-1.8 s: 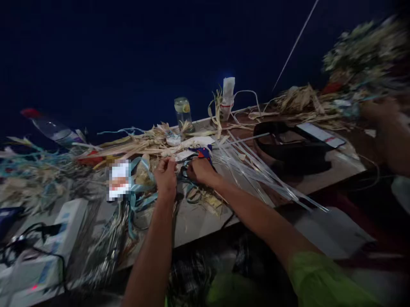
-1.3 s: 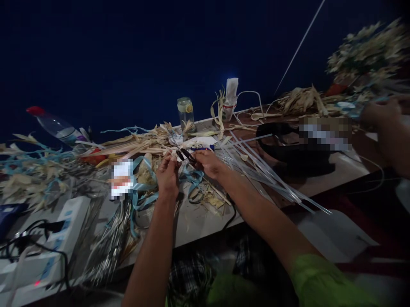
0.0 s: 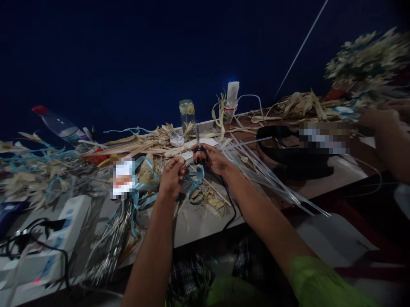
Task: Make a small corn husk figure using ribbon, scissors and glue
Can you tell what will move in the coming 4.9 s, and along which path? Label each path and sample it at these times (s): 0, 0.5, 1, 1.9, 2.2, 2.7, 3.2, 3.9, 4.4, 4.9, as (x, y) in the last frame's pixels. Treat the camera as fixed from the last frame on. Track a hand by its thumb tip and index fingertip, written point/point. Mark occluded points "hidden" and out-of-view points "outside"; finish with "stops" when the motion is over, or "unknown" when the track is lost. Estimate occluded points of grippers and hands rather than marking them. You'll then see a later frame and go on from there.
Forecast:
black-handled scissors: (199, 148) (197, 147) (199, 146) (197, 147) (198, 146) (189, 159) (189, 161) (191, 165) (192, 166) (191, 157)
small pale corn husk strip: (182, 161) (188, 163) (189, 164) (191, 161) (187, 163) (173, 159) (173, 158) (180, 163) (181, 164) (176, 160)
left hand: (185, 159)/(182, 163) (191, 161)/(189, 165) (192, 163)/(193, 167) (192, 162)/(191, 162) (187, 162)/(184, 164) (174, 160)/(171, 164) (172, 159)/(169, 164) (178, 165)/(175, 165) (178, 164)/(175, 166) (176, 159)/(173, 162)
right hand: (196, 154)/(193, 150) (191, 161)/(192, 147) (192, 160)/(193, 147) (191, 159)/(194, 147) (190, 160)/(192, 147) (194, 174)/(188, 166) (196, 176)/(189, 169) (195, 177)/(189, 172) (194, 176)/(189, 173) (191, 170)/(192, 158)

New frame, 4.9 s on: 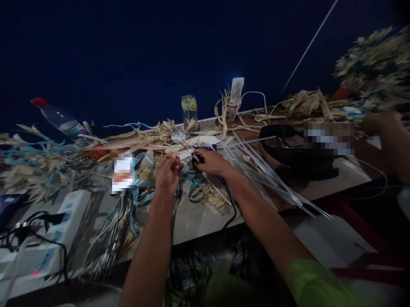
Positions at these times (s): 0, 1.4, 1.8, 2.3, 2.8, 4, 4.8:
small pale corn husk strip: (177, 157) (188, 159) (198, 146) (201, 145) (199, 145) (189, 154) (197, 153)
left hand: (177, 155)/(174, 158) (191, 161)/(191, 162) (171, 156)/(169, 152) (181, 162)/(181, 158) (180, 162)/(181, 160) (178, 156)/(176, 156) (181, 163)/(179, 169)
right hand: (193, 167)/(193, 156) (192, 160)/(188, 160) (204, 146)/(201, 147) (206, 144)/(204, 145) (205, 145)/(202, 146) (196, 153)/(195, 153) (202, 152)/(200, 154)

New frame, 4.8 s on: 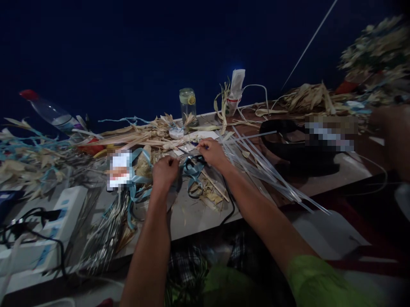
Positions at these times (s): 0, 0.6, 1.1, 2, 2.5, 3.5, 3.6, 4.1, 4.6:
small pale corn husk strip: (194, 148) (192, 145) (181, 157) (188, 151) (188, 150) (182, 150) (182, 150) (184, 146) (183, 144)
right hand: (200, 148)/(197, 149) (196, 145)/(196, 147) (184, 159)/(184, 159) (192, 149)/(190, 150) (193, 151)/(190, 151) (184, 152)/(185, 154) (184, 152)/(185, 154) (183, 153)/(186, 157) (183, 153)/(188, 160)

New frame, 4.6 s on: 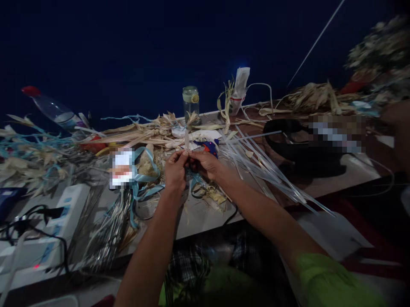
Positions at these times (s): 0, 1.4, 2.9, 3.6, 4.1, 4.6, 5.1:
small pale corn husk strip: (187, 142) (193, 149) (203, 141) stops
thin metal wire: hidden hidden hidden (107, 201) (68, 182) (133, 154) (193, 155)
left hand: (189, 152)/(187, 151) (192, 155)/(192, 157) (110, 174)/(110, 173) (103, 193)/(104, 196) (68, 176)/(67, 175) (122, 158)/(123, 151) (193, 161)/(192, 156)
right hand: (187, 152)/(192, 159) (191, 151)/(193, 154) (199, 145)/(204, 151) (199, 146)/(203, 151) (199, 146)/(202, 151) (199, 146)/(203, 152) (199, 142)/(203, 147)

